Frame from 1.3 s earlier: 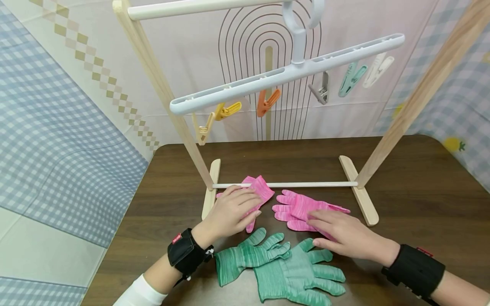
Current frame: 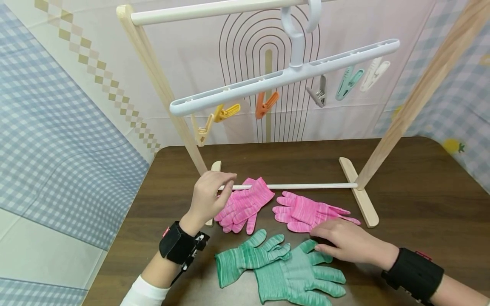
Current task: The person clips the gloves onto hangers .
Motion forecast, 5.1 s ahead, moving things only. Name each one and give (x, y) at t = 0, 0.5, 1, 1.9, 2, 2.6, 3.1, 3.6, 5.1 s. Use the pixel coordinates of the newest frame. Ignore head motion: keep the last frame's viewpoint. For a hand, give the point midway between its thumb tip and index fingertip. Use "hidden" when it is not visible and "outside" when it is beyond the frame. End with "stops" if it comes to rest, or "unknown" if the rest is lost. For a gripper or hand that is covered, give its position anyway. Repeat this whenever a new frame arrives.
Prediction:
left hand: (236, 179) (229, 173) (224, 163) (215, 145) (214, 142) (209, 131) (207, 126) (207, 126) (196, 120)
right hand: (313, 242) (314, 244) (315, 244) (316, 244) (316, 244) (316, 244) (315, 243) (315, 243) (286, 251)

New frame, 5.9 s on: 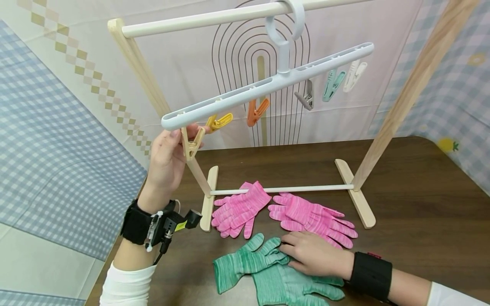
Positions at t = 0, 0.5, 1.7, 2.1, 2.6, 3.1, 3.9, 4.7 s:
green glove with coated palm: (292, 283) (292, 283) (294, 286) (294, 285) (295, 284) (294, 281) (291, 268) (288, 257)
right hand: (285, 257) (285, 256) (284, 266) (286, 264) (283, 257) (284, 253) (286, 248) (292, 250)

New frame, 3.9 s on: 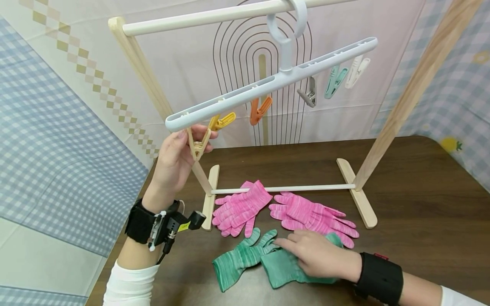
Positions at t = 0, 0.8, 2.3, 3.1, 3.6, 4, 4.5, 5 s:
green glove with coated palm: (292, 267) (289, 256) hidden (271, 212) (266, 206) (264, 200) (260, 196) (255, 194)
beige clothespin: (199, 145) (200, 145) (206, 146) (209, 146) (211, 149) (213, 150) (216, 151) (219, 156)
left hand: (199, 131) (200, 129) (203, 127) (204, 129) (207, 131) (209, 133) (213, 134) (218, 139)

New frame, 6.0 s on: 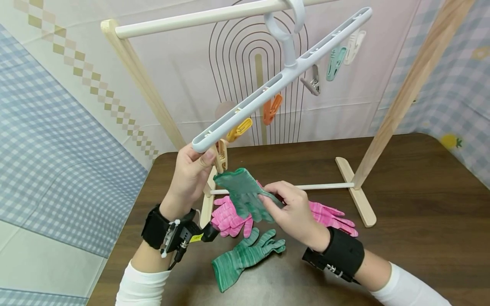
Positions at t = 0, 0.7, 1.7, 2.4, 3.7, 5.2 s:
green glove with coated palm: (247, 194) (248, 193) (254, 199) (238, 202) (227, 195) (228, 196)
beige clothespin: (221, 158) (224, 158) (222, 159) (217, 154) (210, 146) (210, 143)
left hand: (219, 141) (221, 142) (222, 143) (216, 138) (207, 140) (196, 151)
right hand: (262, 196) (262, 192) (256, 192) (245, 202) (251, 208) (275, 213)

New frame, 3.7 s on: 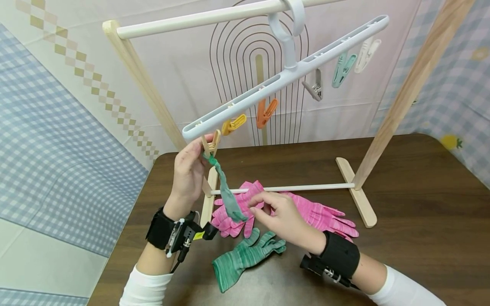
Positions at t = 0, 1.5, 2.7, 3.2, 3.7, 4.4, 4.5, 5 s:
green glove with coated palm: (228, 195) (229, 195) (229, 195) (229, 195) (229, 195) (229, 195) (229, 195) (219, 163)
beige clothespin: (211, 145) (211, 143) (211, 143) (211, 143) (211, 143) (211, 143) (211, 143) (206, 127)
yellow clothespin: (234, 125) (234, 125) (234, 125) (234, 125) (234, 125) (234, 123) (234, 121) (231, 114)
left hand: (208, 140) (197, 151) (205, 161) (217, 158) (232, 161) (239, 156) (238, 153) (232, 139)
right hand: (252, 208) (275, 213) (282, 214) (286, 213) stops

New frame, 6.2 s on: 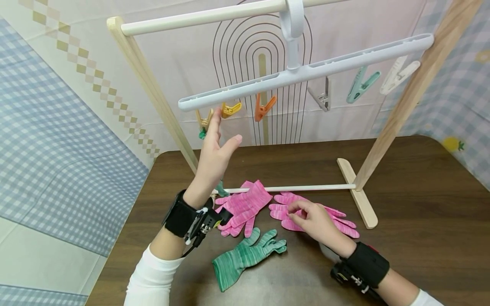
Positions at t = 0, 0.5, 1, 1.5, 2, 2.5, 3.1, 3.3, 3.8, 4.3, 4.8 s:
green glove with coated palm: (220, 187) (219, 187) (223, 180) (226, 176) (225, 177) (224, 177) (223, 174) (222, 176) (224, 177) (218, 183) (217, 185)
beige clothespin: (204, 121) (204, 119) (208, 116) (212, 115) (213, 115) (212, 117) (210, 115) (210, 118) (210, 118) (206, 119) (201, 122)
yellow clothespin: (230, 110) (230, 109) (232, 107) (237, 107) (239, 107) (241, 109) (236, 114) (236, 115) (235, 117) stops
left hand: (231, 121) (231, 117) (233, 113) (238, 112) (238, 113) (238, 114) (238, 114) (238, 114) (240, 114) (238, 116) (237, 117)
right hand: (291, 214) (292, 215) (293, 215) (294, 216) (304, 213) (310, 210) (320, 206) (322, 209) stops

